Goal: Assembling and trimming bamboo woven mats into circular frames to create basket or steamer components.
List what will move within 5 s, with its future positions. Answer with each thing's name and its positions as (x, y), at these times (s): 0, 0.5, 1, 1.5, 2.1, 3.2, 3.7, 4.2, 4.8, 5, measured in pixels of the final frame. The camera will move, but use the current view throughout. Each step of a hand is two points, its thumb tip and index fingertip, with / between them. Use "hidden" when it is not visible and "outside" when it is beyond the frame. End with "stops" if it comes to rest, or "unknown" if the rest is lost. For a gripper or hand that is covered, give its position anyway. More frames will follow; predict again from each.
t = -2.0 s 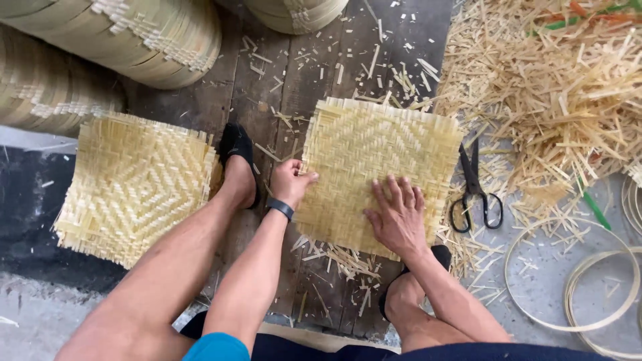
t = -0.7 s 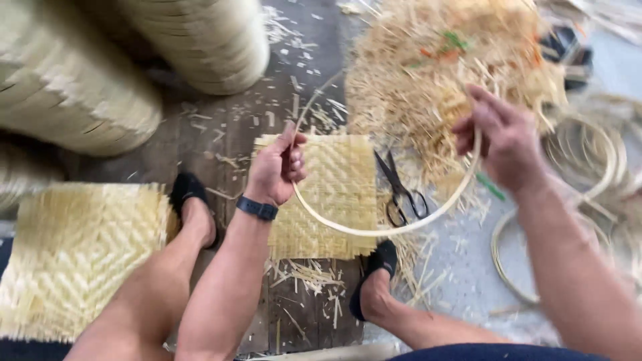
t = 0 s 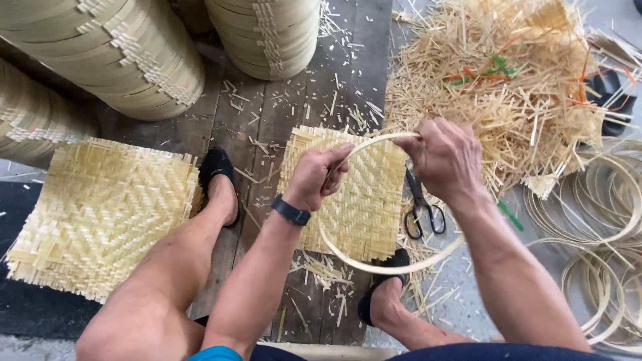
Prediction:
woven bamboo mat: (343, 195) (343, 195) (343, 195) (343, 195) (343, 195) (343, 195) (369, 202) (345, 226) (355, 229) (357, 212)
bamboo hoop: (393, 203) (400, 185) (395, 151) (352, 172) (348, 178) (354, 200) (360, 207) (345, 226) (354, 232) (356, 216)
left hand: (348, 151)/(348, 170) (325, 138)/(339, 158) (297, 125)/(302, 149) (286, 153)/(288, 155) (293, 175)/(290, 172) (299, 188)/(296, 187) (372, 154)/(368, 153) (360, 166)/(352, 169) (350, 166)/(347, 166) (318, 172)/(312, 178)
right hand: (393, 154)/(412, 132) (470, 145)/(457, 164) (479, 160)/(452, 160) (402, 192)/(405, 180) (392, 193)/(398, 190) (411, 211)/(415, 210) (335, 254)/(346, 218) (378, 178)/(377, 173) (411, 198)/(403, 212) (431, 198)/(431, 197)

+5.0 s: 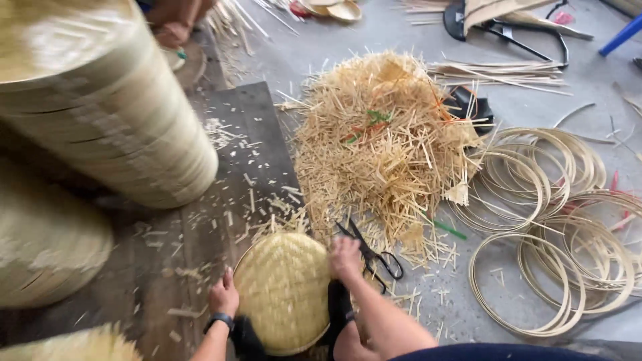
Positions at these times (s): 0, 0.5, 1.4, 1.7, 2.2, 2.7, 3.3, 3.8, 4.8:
woven bamboo mat: (285, 289) (282, 275) (285, 299) (282, 302) (273, 305) (272, 307) (274, 305) (275, 309) (269, 301)
bamboo hoop: (285, 293) (283, 279) (285, 299) (283, 302) (273, 304) (272, 306) (273, 304) (276, 307) (271, 300)
round wooden mold: hidden hidden (285, 299) (283, 302) (272, 305) (272, 307) (273, 305) (275, 306) (270, 301)
black scissors: (367, 253) (367, 253) (367, 253) (353, 253) (343, 263) (370, 278) (340, 269) (332, 263) (327, 256)
left hand: (231, 271)/(229, 278) (207, 297)/(199, 296) (210, 301)/(223, 293) (242, 266)/(222, 253) (295, 279)/(251, 274) (307, 306)/(286, 275) (308, 315)/(295, 277) (305, 329)/(306, 287) (312, 323)/(286, 293)
right hand: (338, 242)/(339, 241) (371, 220)/(384, 223) (335, 259)/(313, 269) (363, 270)/(367, 268) (358, 287)/(362, 279) (366, 297)/(376, 291) (351, 278)/(359, 271) (339, 277)/(353, 267) (338, 274)/(345, 262)

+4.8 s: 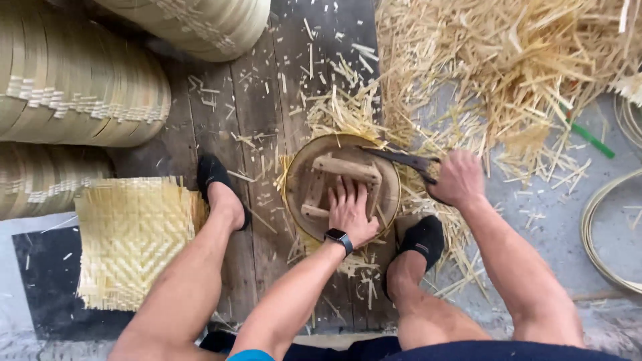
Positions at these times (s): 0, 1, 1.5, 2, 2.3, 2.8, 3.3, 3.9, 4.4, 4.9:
bamboo hoop: (341, 190) (337, 198) (333, 194) (337, 196) (337, 198) (336, 195) (337, 200) stops
round wooden mold: (341, 190) (337, 198) (333, 194) (337, 196) (337, 198) (336, 195) (337, 199) (342, 201) stops
black scissors: (416, 162) (423, 163) (413, 167) (418, 169) (405, 166) (404, 159) (399, 165) (410, 172) (415, 181) (409, 172)
left hand: (380, 224)/(359, 186) (332, 247)/(354, 211) (373, 211)/(346, 168) (358, 223)/(366, 181) (344, 231)/(364, 194) (337, 235)/(362, 205) (358, 224)/(348, 186) (344, 241)/(361, 199) (344, 241)/(362, 200) (334, 242)/(358, 212)
right hand: (427, 181)/(442, 169) (433, 181)/(458, 176) (424, 185)/(441, 173) (432, 174)/(447, 172) (420, 178)/(441, 172) (428, 171)/(436, 172) (419, 178)/(436, 172) (434, 182)/(446, 184) (432, 192)/(447, 197) (433, 189)/(449, 187)

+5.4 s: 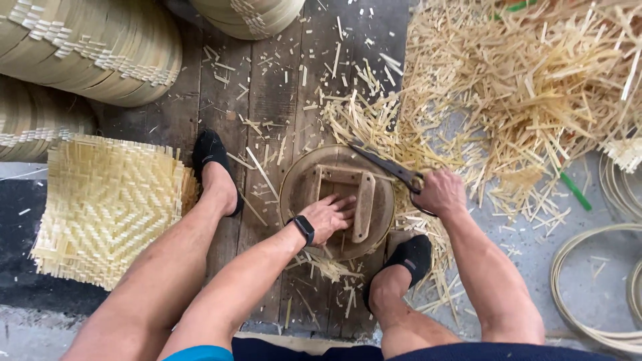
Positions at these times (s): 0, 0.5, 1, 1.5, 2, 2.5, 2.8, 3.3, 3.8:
woven bamboo mat: hidden hidden hidden hidden hidden hidden hidden (367, 159) (357, 145)
bamboo hoop: (336, 203) (337, 207) (342, 204) (339, 198) (341, 196) (346, 176) (345, 174) (367, 162) (356, 145)
round wooden mold: (337, 203) (338, 207) (345, 205) (339, 198) (341, 196) (347, 176) (346, 173) (381, 182) (417, 224)
black scissors: (401, 173) (471, 176) stops
left hand: (321, 244)/(353, 220) (352, 199)/(343, 205) (383, 160)/(375, 157) (301, 165)/(294, 164) (291, 210)/(286, 207) (317, 225)/(315, 221) (319, 220)/(319, 220) (336, 196)/(314, 189) (313, 147)/(307, 130)
right hand: (416, 189)/(433, 182) (464, 200)/(504, 192) (395, 210)/(397, 213) (389, 217)/(393, 214) (391, 216)/(392, 212) (395, 206)/(394, 209) (392, 204)/(393, 211) (408, 170)/(387, 152) (430, 215)/(412, 199)

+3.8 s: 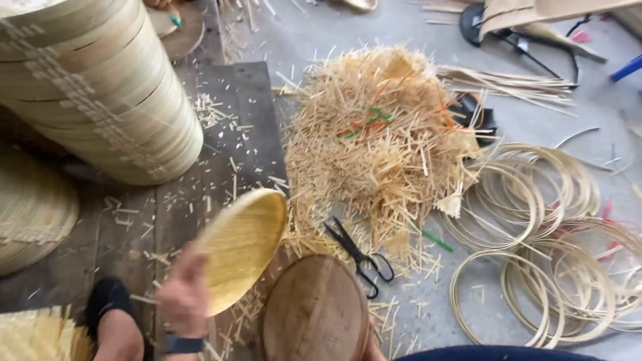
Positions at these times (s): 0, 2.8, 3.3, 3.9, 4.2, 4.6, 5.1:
woven bamboo mat: (239, 251) outside hidden hidden hidden hidden hidden
bamboo hoop: (239, 251) outside hidden hidden hidden hidden hidden
round wooden mold: (315, 313) hidden (284, 275) hidden hidden hidden (244, 276)
woven bamboo mat: (35, 339) (35, 339) outside (206, 258) (256, 272) (255, 269) (278, 278)
left hand: (202, 263)/(195, 250) outside outside (213, 335)/(225, 316) (234, 307)/(217, 287) (201, 288)/(185, 292) (272, 326)/(270, 320)

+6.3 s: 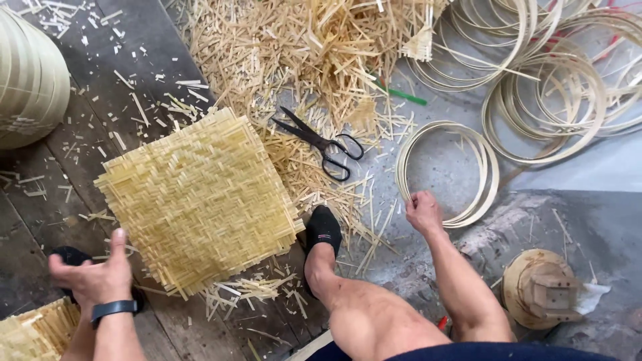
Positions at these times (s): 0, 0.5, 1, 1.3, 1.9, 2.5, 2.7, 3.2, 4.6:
bamboo hoop: (447, 174) (494, 159) (501, 129) (411, 143) (272, 198) (235, 209) (185, 184) (208, 189) (220, 196)
left hand: (119, 239)/(55, 259) (104, 210)/(25, 218) (103, 208)/(45, 207) (159, 173)/(136, 153) (150, 190)/(167, 216) (111, 185)/(123, 207) (77, 201)/(101, 213) (146, 220)/(139, 216) (158, 212)/(152, 210)
right hand: (409, 201)/(412, 200) (458, 178)/(468, 172) (583, 136)/(562, 139) (495, 88)/(483, 115) (294, 86)/(307, 115) (267, 125)/(274, 148) (259, 132)/(252, 147) (263, 162)/(261, 150) (272, 168)/(275, 161)

